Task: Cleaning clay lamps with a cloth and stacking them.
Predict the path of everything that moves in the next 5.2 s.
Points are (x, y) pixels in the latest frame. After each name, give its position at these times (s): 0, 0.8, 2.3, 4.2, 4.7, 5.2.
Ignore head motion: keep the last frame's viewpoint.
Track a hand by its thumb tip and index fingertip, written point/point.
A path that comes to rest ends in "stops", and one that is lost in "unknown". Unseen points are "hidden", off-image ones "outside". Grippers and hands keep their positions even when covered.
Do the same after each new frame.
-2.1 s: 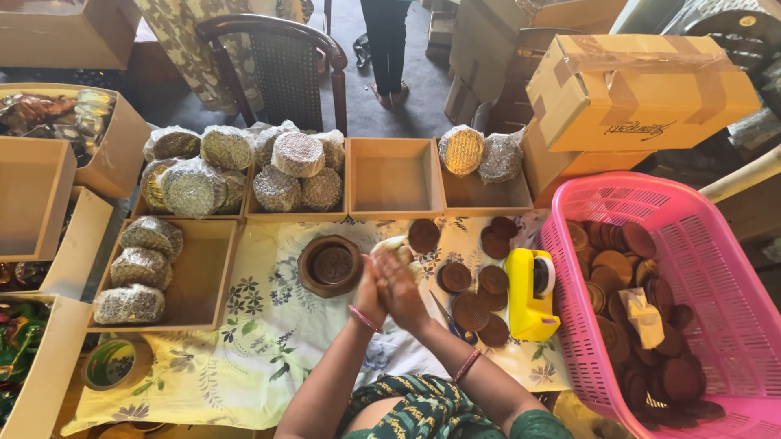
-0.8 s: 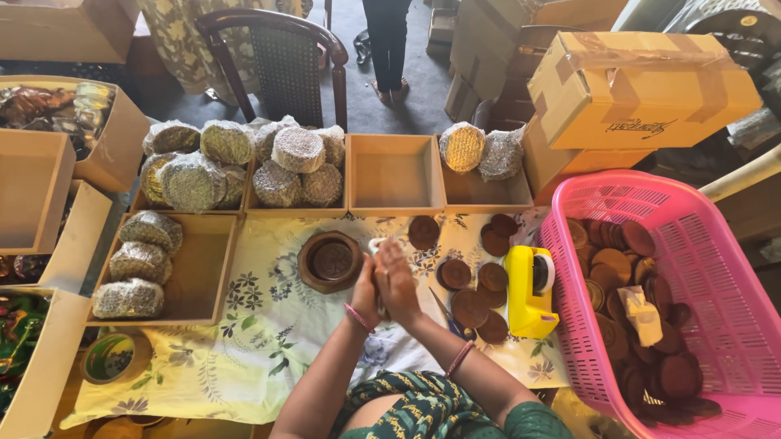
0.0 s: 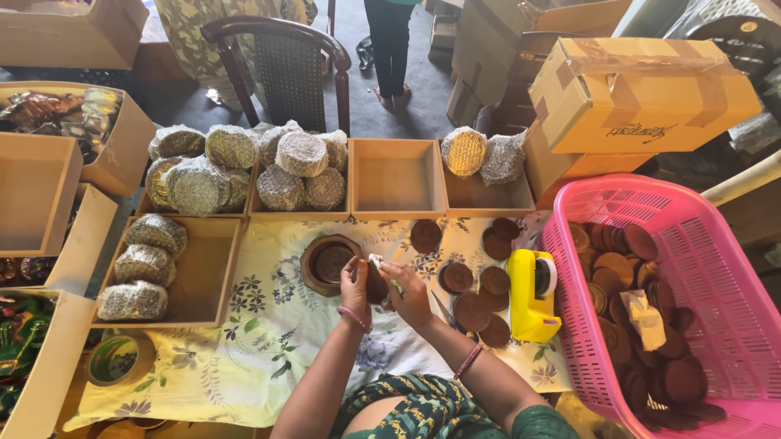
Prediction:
light patterned cloth: (381, 267) (389, 254) (471, 291) (691, 344) (551, 287) (409, 283)
round brown disc: (373, 283) (379, 280) (340, 251) hidden (334, 267) (334, 267)
round brown disc: hidden hidden hidden (674, 295) (523, 262) (393, 280)
round dark reddish disc: hidden hidden hidden (634, 305) (513, 273) (403, 352)
left hand: (360, 262)/(356, 257) (368, 262)/(387, 257) (358, 262)/(337, 236) unknown
right hand: (384, 276)/(383, 265) (382, 281)/(381, 272) (481, 297)/(472, 271) (697, 308)/(712, 302) (548, 275)/(555, 263) (408, 272)/(410, 264)

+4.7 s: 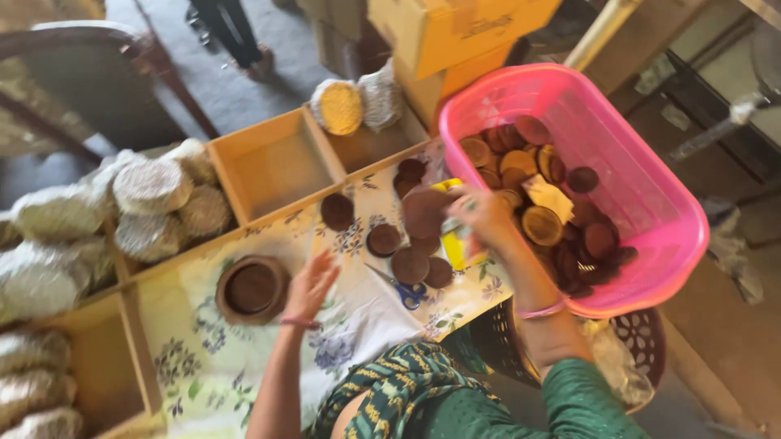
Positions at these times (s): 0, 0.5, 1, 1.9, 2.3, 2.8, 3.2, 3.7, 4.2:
light patterned cloth: (459, 223) (334, 270) (334, 268) (428, 252) (444, 253) (479, 220) (390, 244) (368, 229) (413, 241)
round brown disc: (426, 210) (321, 270) (323, 280) (334, 276) (333, 274) (335, 276) stops
round dark reddish disc: (422, 222) (354, 336) stops
small dark brown disc: (337, 212) (337, 212) (337, 212) (337, 212) (337, 212) (337, 212) (337, 212) (367, 203) (375, 235)
flat brown disc: (410, 265) (410, 265) (410, 265) (405, 261) (426, 263) (489, 181) hidden hidden hidden
left hand: (334, 270)/(325, 253) (322, 272)/(322, 267) (320, 281)/(323, 275) (319, 281)/(320, 278) stops
right hand: (452, 213)/(455, 198) (327, 261)/(327, 251) (334, 279)/(319, 259) (400, 275)/(406, 249) (424, 283)/(414, 245) (479, 201)/(494, 190) (376, 229)/(368, 217) (359, 228)/(358, 216) (377, 261)/(368, 246)

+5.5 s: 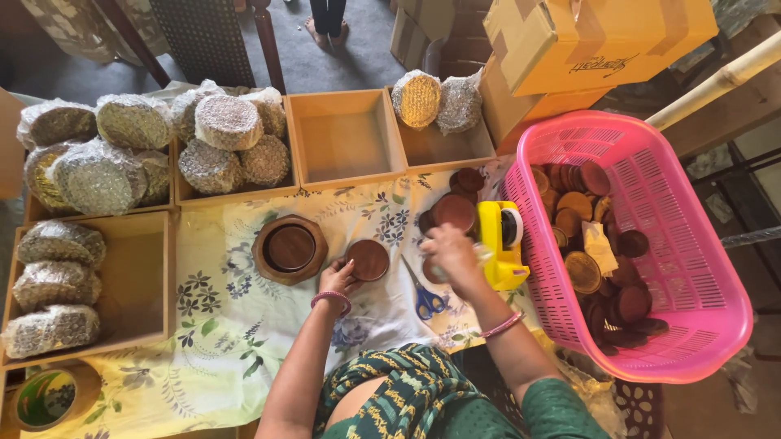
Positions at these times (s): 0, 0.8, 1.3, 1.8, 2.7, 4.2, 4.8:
light patterned cloth: (470, 257) (394, 263) (375, 242) (377, 218) (365, 255) (363, 257) (378, 270)
round brown disc: (366, 260) (373, 261) (363, 249) (360, 240) (353, 268) (355, 277) (361, 265)
left hand: (352, 260)/(352, 259) (355, 257)/(361, 261) (359, 253)/(364, 242) (348, 246)/(359, 236) (333, 255)/(354, 259) (332, 256)/(356, 256) (343, 260)/(358, 263)
right hand: (428, 247)/(435, 237) (381, 305)/(370, 299) (382, 241)/(379, 227) (362, 242)/(373, 214) (359, 274)/(356, 249) (357, 285)/(348, 258) (374, 295)/(364, 279)

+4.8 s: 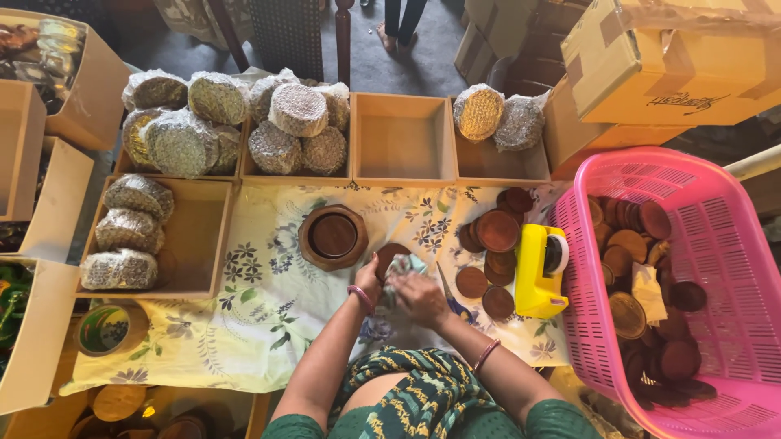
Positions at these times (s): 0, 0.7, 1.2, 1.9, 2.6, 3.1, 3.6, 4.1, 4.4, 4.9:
light patterned cloth: (408, 267) (402, 254) (406, 252) (400, 253) (406, 258) (400, 248) (406, 247) (408, 256) (410, 257) (419, 266)
right hand: (400, 291)/(392, 273) (388, 278)/(383, 257) (382, 282)/(381, 249) (384, 281)/(382, 249) (407, 248)/(411, 240) (389, 276)/(387, 256) (388, 277)/(384, 254) (393, 284)/(386, 262) (390, 283)/(385, 262) (402, 291)/(396, 276)

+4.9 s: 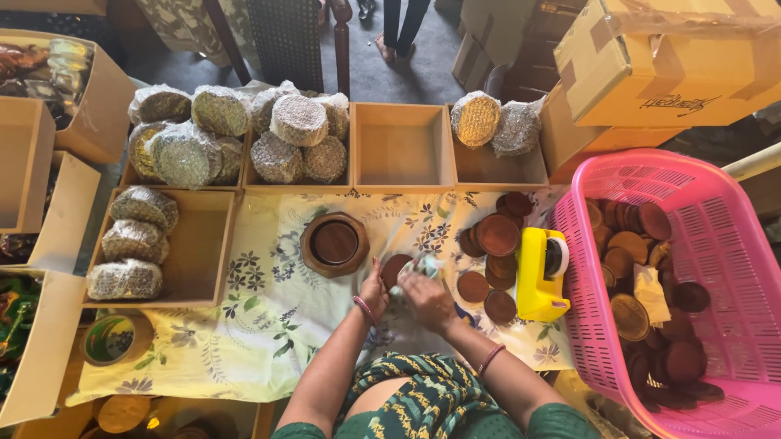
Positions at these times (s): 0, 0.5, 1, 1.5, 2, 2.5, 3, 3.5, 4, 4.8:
light patterned cloth: (422, 268) (421, 264) (408, 256) (408, 256) (409, 257) (410, 245) (413, 215) (393, 241) (394, 230) (400, 234)
left hand: (374, 258)/(394, 260) (382, 261)/(395, 259) (372, 257)/(395, 262) (371, 256)/(396, 260) (370, 256)/(393, 265) (372, 246)/(401, 246) (366, 228)/(399, 222) (366, 231)/(382, 220) (365, 233)/(393, 228) (379, 237)/(401, 234)
right hand: (406, 293)/(399, 278) (405, 288)/(400, 272) (385, 297)/(384, 264) (384, 296)/(384, 262) (386, 297)/(386, 263) (388, 285)/(389, 251) (386, 261)/(388, 229) (392, 269)/(387, 250) (382, 272)/(382, 238) (391, 267)/(393, 234)

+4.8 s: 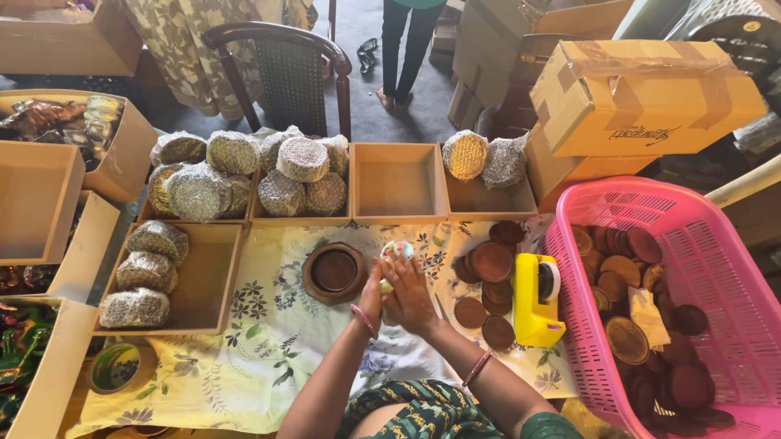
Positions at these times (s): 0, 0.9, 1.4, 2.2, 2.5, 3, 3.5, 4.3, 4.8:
light patterned cloth: (395, 255) (403, 299) (399, 295) (401, 293) (403, 289) (402, 292) (398, 297) (407, 277) (401, 273)
round brown disc: hidden (393, 288) (394, 281) (394, 268) (396, 274) (397, 271) (390, 267) (381, 264) (390, 277)
left hand: (377, 261)/(398, 258) (395, 288)/(395, 279) (389, 284)/(390, 277) (396, 272)/(392, 265) (395, 275)/(394, 270) (393, 276)/(392, 271) (392, 272)/(387, 264) (381, 265)/(375, 264) (387, 269)/(399, 259)
right hand: (387, 286)/(389, 256) (411, 279)/(413, 274) (405, 285)/(404, 273) (410, 271)/(407, 268) (408, 273)/(405, 267) (407, 273)/(406, 270) (405, 272)/(403, 269) (409, 261)/(412, 255) (400, 255)/(402, 241)

